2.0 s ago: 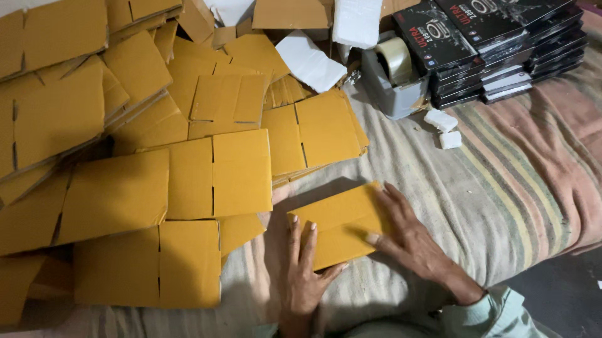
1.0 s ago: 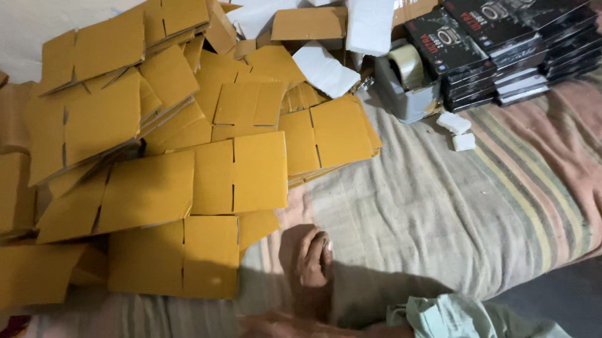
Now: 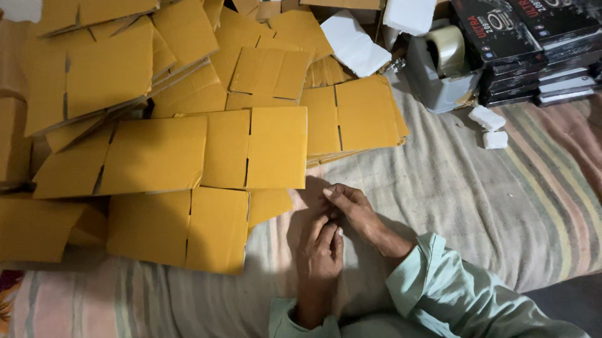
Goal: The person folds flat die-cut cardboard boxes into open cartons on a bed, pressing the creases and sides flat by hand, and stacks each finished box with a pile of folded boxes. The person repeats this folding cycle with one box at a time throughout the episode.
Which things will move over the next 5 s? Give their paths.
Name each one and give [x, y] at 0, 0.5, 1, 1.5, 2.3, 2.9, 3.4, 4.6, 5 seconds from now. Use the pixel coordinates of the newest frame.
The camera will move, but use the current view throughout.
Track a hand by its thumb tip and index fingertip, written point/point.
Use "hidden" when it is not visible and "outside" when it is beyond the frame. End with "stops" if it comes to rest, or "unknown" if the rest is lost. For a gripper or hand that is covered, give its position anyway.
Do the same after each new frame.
yellow cardboard box: [177, 230] [177, 230] [177, 230] [178, 230] [352, 212] [367, 204] [365, 201] [378, 213] [367, 213]
left hand: [337, 232]/[334, 222] [337, 232]/[335, 221] [290, 241]/[273, 234] [341, 226]/[331, 208] [274, 240]/[291, 228] [248, 241]/[273, 221] [263, 245]/[289, 228] [331, 219]/[326, 192] [332, 224]/[325, 195]
right hand: [325, 187]/[320, 197] [320, 184]/[317, 197] [294, 233]/[290, 232] [233, 241]/[235, 245] [462, 205]/[444, 208] [445, 191]/[423, 181] [435, 197]/[422, 160] [407, 201]/[389, 188] [351, 235]/[358, 185]

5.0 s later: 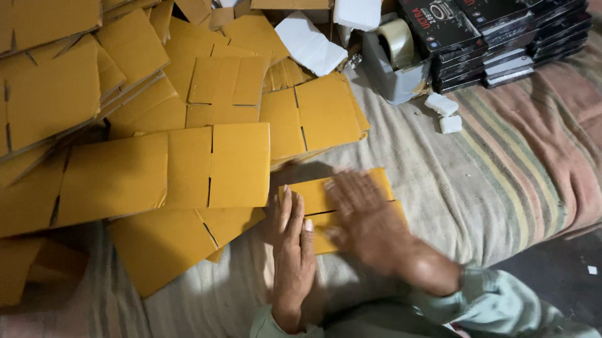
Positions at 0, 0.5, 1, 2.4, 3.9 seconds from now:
left hand: [307, 224]/[298, 197] [319, 225]/[297, 198] [335, 196]/[311, 170] [324, 196]/[304, 174] [325, 193]/[319, 192]
right hand: [327, 232]/[329, 182] [340, 240]/[341, 171] [360, 203]/[360, 170] [334, 204]/[331, 166] [328, 193]/[340, 185]

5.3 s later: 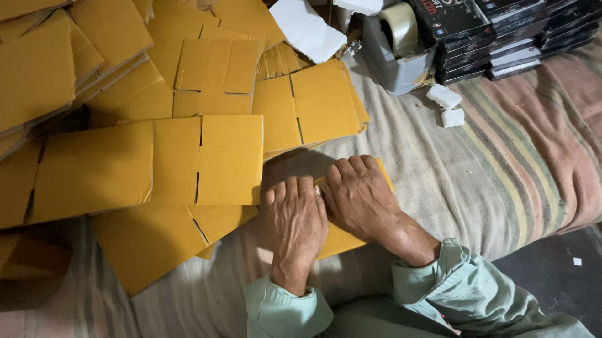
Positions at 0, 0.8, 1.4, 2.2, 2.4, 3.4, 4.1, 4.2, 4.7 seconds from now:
left hand: [318, 190]/[311, 186] [317, 187]/[309, 188] [313, 185]/[304, 191] [313, 186]/[302, 193] [309, 186]/[302, 190] [318, 203]/[303, 174] [324, 199]/[302, 175] [322, 201]/[303, 176] [318, 204]/[303, 176]
right hand: [321, 192]/[335, 181] [330, 188]/[343, 175] [332, 181]/[346, 174] [331, 187]/[348, 177] [333, 184]/[345, 176] [340, 202]/[349, 158] [344, 195]/[349, 157] [346, 199]/[348, 159] [347, 193]/[347, 158]

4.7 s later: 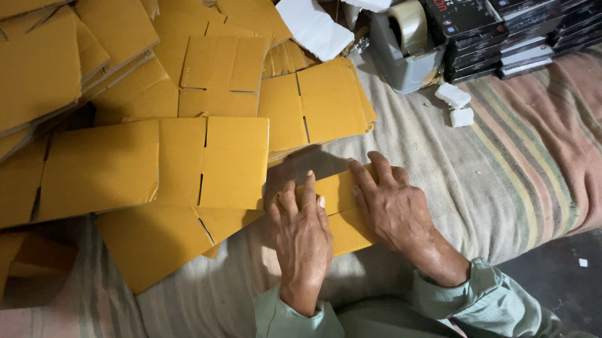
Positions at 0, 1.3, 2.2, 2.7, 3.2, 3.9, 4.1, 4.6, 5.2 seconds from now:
right hand: [353, 193]/[353, 158] [342, 202]/[356, 162] [350, 193]/[354, 159] [356, 189]/[353, 158] [358, 190]/[354, 159] [358, 190]/[353, 159] [357, 190]/[354, 159] [357, 190]/[353, 159] [334, 210]/[353, 159]

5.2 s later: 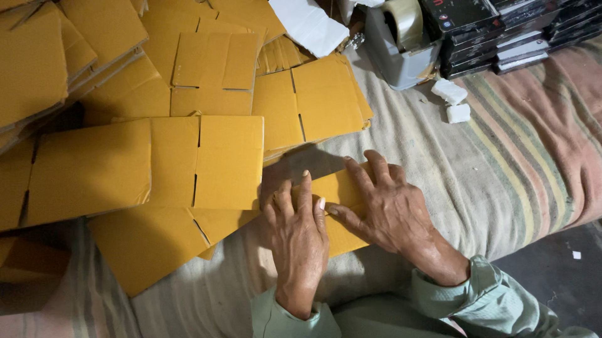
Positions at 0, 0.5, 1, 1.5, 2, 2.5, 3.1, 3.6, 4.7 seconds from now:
left hand: [322, 201]/[306, 175] [323, 201]/[305, 176] [322, 202]/[306, 176] [321, 202]/[305, 176] [321, 202]/[306, 176] [321, 202]/[305, 176] [318, 201]/[302, 172] [312, 202]/[291, 176] [321, 235]/[298, 204]
right hand: [331, 209]/[350, 157] [347, 197]/[351, 157] [349, 194]/[351, 158] [351, 194]/[350, 157] [350, 194]/[351, 157] [350, 194]/[351, 157] [349, 192]/[347, 154] [351, 187]/[353, 148] [340, 236]/[347, 180]

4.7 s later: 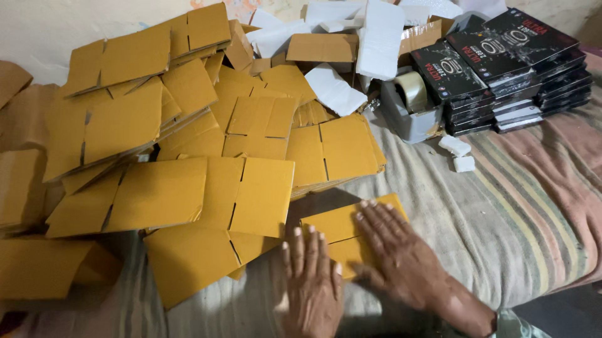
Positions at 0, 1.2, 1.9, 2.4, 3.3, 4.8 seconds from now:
left hand: [338, 263]/[319, 232] [341, 282]/[320, 229] [350, 268]/[340, 226] [355, 280]/[330, 228] [337, 231]/[322, 206] [334, 215]/[323, 217]
right hand: [356, 264]/[362, 212] [376, 256]/[366, 216] [365, 258]/[358, 219] [347, 290]/[351, 225] [344, 236]/[346, 201] [346, 220]/[360, 213]

